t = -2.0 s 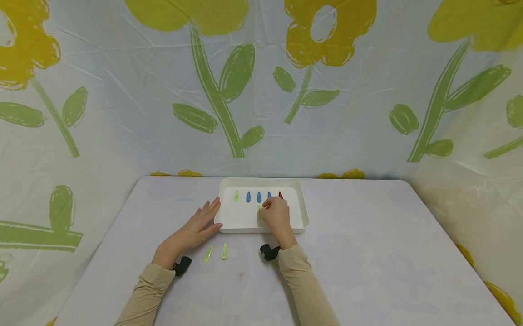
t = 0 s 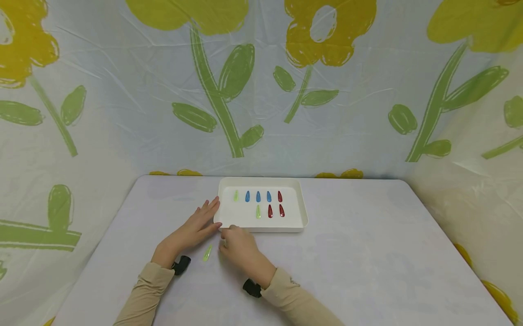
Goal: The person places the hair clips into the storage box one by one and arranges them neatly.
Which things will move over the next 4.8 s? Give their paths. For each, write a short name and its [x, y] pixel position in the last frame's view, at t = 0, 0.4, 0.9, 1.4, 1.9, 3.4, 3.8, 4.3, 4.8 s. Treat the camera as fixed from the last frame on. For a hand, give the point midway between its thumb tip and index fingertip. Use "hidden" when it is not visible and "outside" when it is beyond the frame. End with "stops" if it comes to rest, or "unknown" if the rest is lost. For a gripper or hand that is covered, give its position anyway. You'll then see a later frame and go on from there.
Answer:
light green hair clip: [223, 249] [223, 248] hidden hidden hidden hidden [227, 252] [223, 245] [224, 235]
right hand: [222, 244] [225, 250] [224, 253] [225, 259] [226, 259] [231, 256] [230, 254] [226, 246] [224, 234]

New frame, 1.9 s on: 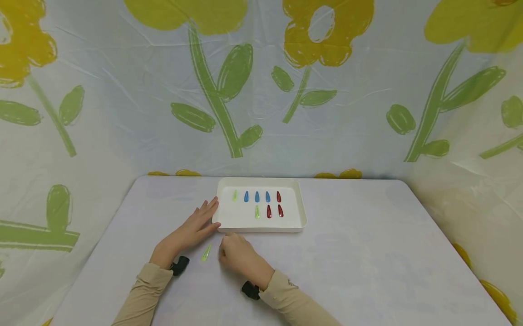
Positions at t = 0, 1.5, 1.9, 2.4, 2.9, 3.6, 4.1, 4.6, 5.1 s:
light green hair clip: hidden hidden [226, 252] [222, 245] [223, 235] [232, 213] [239, 202] [243, 202] [244, 207]
right hand: [224, 259] [230, 256] [229, 254] [225, 246] [222, 234] [231, 209] [238, 198] [244, 199] [245, 203]

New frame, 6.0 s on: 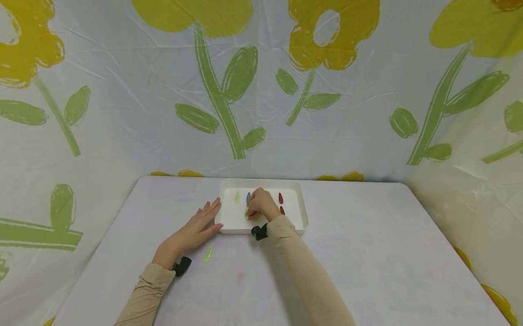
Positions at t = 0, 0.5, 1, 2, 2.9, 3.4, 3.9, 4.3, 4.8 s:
light green hair clip: [208, 254] [208, 254] [208, 254] [208, 254] [208, 254] [208, 254] [208, 258] [214, 258] [222, 258]
right hand: [249, 212] [249, 213] [249, 212] [250, 208] [230, 215] [214, 246] [207, 261] [213, 263] [225, 264]

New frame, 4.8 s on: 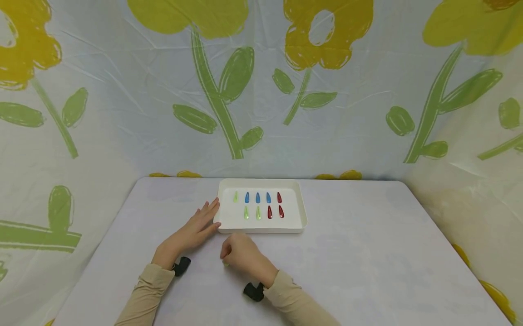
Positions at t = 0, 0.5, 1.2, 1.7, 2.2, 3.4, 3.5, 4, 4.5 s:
light green hair clip: [221, 257] [228, 257] [226, 258] [225, 257] [222, 250] [228, 212] [229, 209] [234, 199] [237, 200]
right hand: [224, 263] [225, 261] [226, 261] [224, 260] [221, 250] [227, 213] [228, 210] [235, 197] [237, 198]

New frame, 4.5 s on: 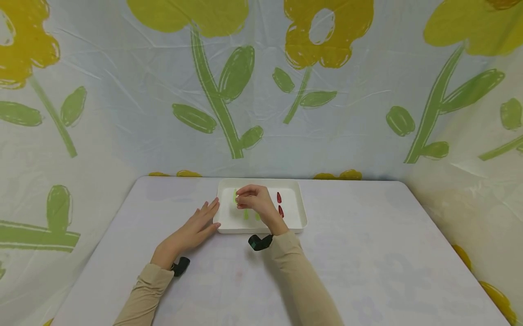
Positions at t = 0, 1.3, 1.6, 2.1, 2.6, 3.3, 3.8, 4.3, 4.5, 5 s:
light green hair clip: [236, 200] [234, 211] stops
right hand: [237, 197] [235, 213] [235, 213] [241, 209] [247, 209] [249, 210] [247, 210] [247, 209] [248, 208] [252, 201]

